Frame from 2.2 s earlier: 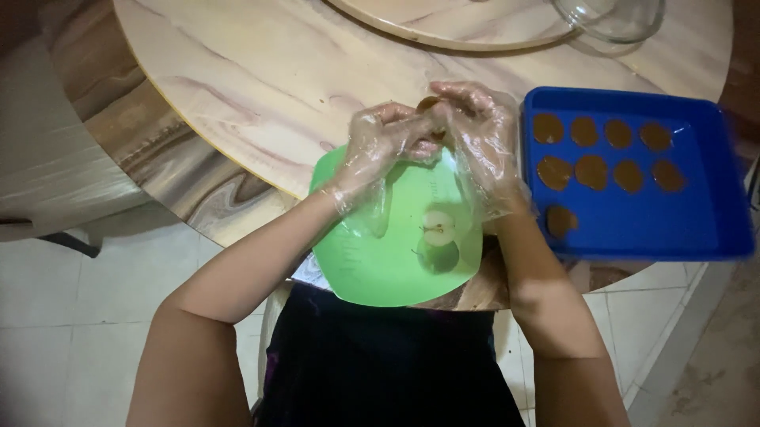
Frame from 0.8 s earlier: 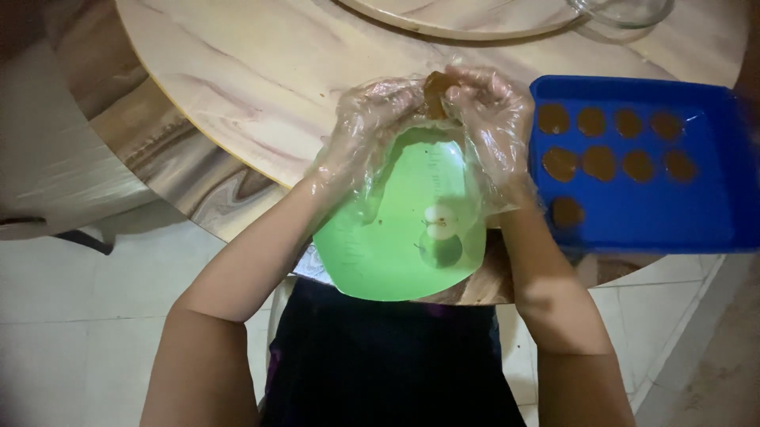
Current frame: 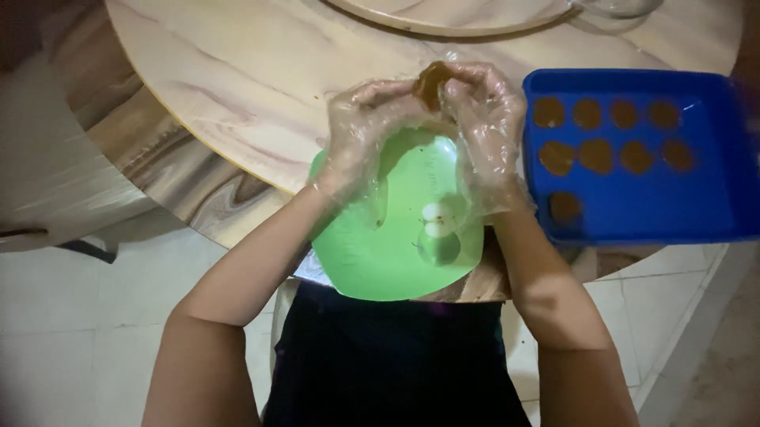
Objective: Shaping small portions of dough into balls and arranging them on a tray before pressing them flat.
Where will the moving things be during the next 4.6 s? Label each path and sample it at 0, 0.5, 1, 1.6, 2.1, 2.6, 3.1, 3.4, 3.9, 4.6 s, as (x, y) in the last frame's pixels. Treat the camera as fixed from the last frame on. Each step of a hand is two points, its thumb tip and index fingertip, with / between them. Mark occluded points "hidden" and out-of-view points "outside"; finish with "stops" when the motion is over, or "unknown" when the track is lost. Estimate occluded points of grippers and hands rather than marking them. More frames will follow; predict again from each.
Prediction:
brown dough piece: (433, 85) (422, 95) (418, 117) (416, 111) (420, 92) (426, 105) (421, 106) (424, 106) (427, 116) (414, 93)
left hand: (417, 110)/(409, 88) (419, 110)/(410, 93) (405, 101)/(411, 111) (425, 114)/(413, 72) (422, 111)/(411, 81) (415, 109)/(406, 87) (422, 115)/(412, 88) (406, 98)/(401, 81) (415, 114)/(408, 79) (403, 95)/(397, 70)
right hand: (446, 85)/(446, 73) (417, 98)/(419, 83) (428, 90)/(418, 101) (414, 106)/(421, 98) (424, 100)/(428, 85) (413, 119)/(416, 101) (427, 102)/(419, 92) (435, 92)/(422, 96) (428, 93)/(428, 89) (420, 102)/(426, 71)

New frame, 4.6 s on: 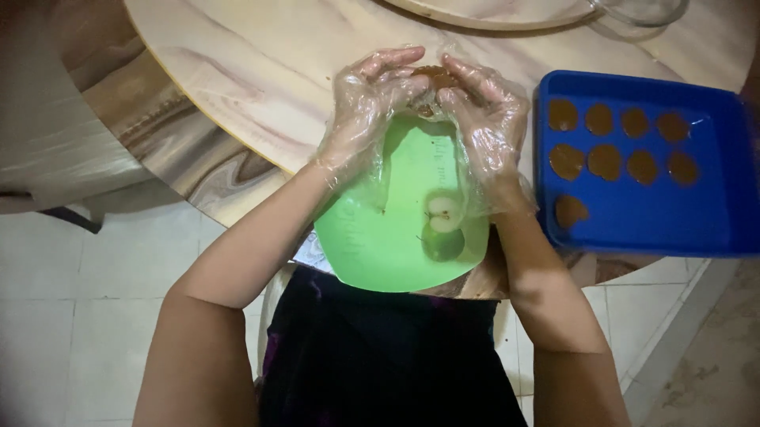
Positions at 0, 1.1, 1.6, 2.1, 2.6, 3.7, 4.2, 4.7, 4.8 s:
brown dough piece: (435, 81) (441, 108) (441, 86) (430, 81) (431, 81) (449, 101) (449, 97) (443, 95) (446, 90)
left hand: (425, 82)/(420, 55) (438, 104)/(428, 51) (443, 99)/(421, 35) (434, 90)/(417, 45) (430, 92)/(414, 42) (440, 105)/(425, 53) (443, 116)/(430, 48) (438, 109)/(431, 49) (432, 97)/(420, 44)
right hand: (439, 91)/(449, 58) (449, 86)/(452, 82) (471, 89)/(458, 82) (437, 96)/(451, 80) (454, 84)/(454, 84) (450, 90)/(446, 89) (445, 87)/(444, 84) (445, 90)/(452, 84) (450, 87)/(458, 78)

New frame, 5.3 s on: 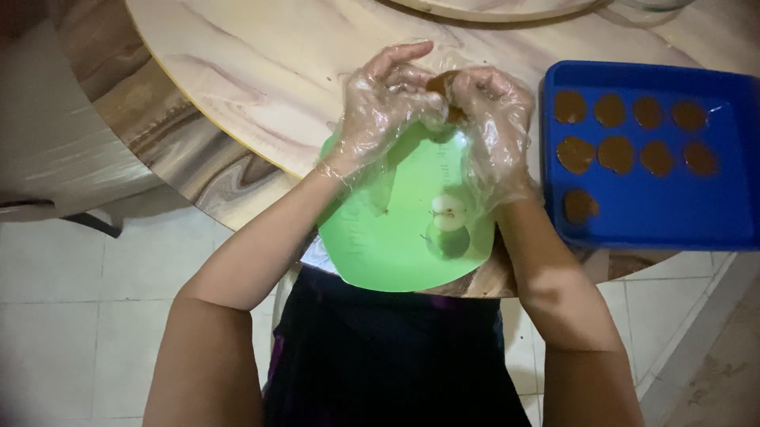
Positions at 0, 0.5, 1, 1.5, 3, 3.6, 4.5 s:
brown dough piece: (445, 93) (442, 83) (444, 79) (437, 73) (442, 84) (442, 90) (433, 84)
left hand: (440, 101)/(427, 50) (433, 90)/(416, 37) (439, 102)/(426, 48) (436, 86)/(419, 42) (419, 80)/(411, 34) (435, 87)/(423, 46) (431, 98)/(422, 49)
right hand: (453, 81)/(450, 87) (439, 84)/(447, 53) (448, 78)/(457, 49) (440, 76)/(442, 52) (455, 85)/(464, 61) (437, 90)/(450, 57) (445, 85)/(449, 54)

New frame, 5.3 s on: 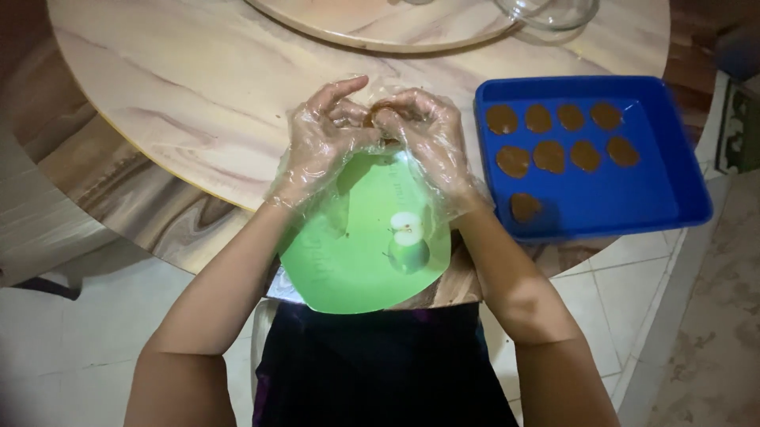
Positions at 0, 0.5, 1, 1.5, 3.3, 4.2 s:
brown dough piece: (380, 117) (381, 127) (387, 119) (389, 139) (573, 208) (526, 205)
green plastic plate: (365, 230) (365, 230) (365, 230) (365, 230) (365, 230) (336, 232)
blue rectangular tray: (589, 158) (589, 158) (589, 158) (589, 158) (589, 158) (555, 160)
left hand: (382, 133)/(367, 82) (382, 135)/(365, 89) (381, 134)/(359, 80) (377, 126)/(360, 79) (275, 238)/(258, 212) (259, 214)/(251, 179)
right hand: (377, 117)/(378, 106) (378, 119)/(376, 112) (375, 123)/(375, 121) (381, 111)/(379, 102) (582, 196)/(589, 169) (525, 229)/(515, 234)

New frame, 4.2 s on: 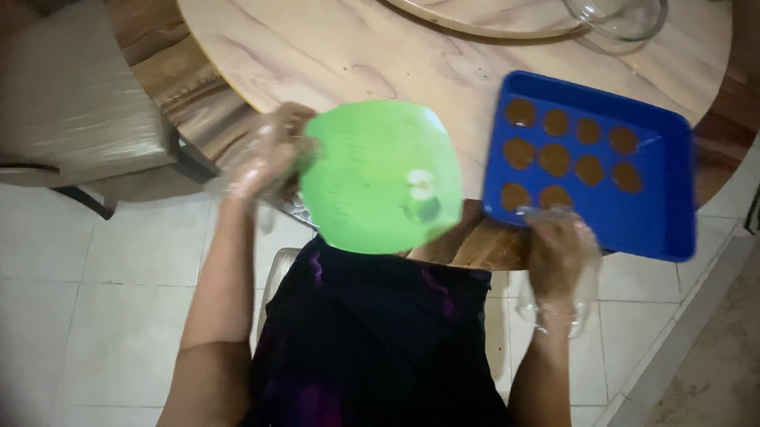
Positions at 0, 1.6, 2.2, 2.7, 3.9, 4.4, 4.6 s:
brown dough piece: (555, 199) (359, 177) (359, 177) (352, 174) (394, 180) stops
green plastic plate: (380, 177) outside (244, 11) stops
blue rectangular tray: (591, 164) (381, 136) (381, 136) (374, 130) (416, 137) stops
left hand: (315, 147)/(314, 115) (164, 4)/outside outside (273, 62)/(275, 63) (376, 42)/(348, 60) (377, 47)/(362, 61) (379, 47)/(358, 60)
right hand: (551, 218)/(540, 222) (569, 25)/(549, 7) (528, 29)/(522, 11) (504, 6)/(528, 14) (368, 78)/(364, 79) (368, 89)/(359, 79) (371, 89)/(361, 79)

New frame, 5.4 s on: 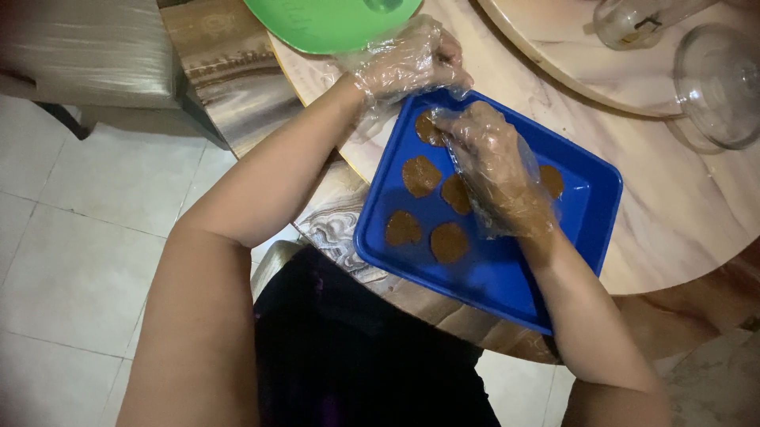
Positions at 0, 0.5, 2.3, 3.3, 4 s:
brown dough piece: (449, 243) (449, 243) (460, 294) (455, 283) (449, 281)
blue rectangular tray: (489, 206) (489, 206) (521, 266) (515, 252) (511, 251)
wooden toothpick: (435, 123) (439, 125) (497, 234) (458, 178) (472, 180)
left hand: (473, 84)/(447, 92) (474, 83)/(453, 93) (434, 196)/(405, 161) (392, 232)/(420, 175) (406, 233)/(420, 178)
right hand: (446, 135)/(439, 122) (452, 137)/(445, 124) (553, 249)/(545, 252) (469, 191)/(467, 184) (484, 185)/(478, 202)

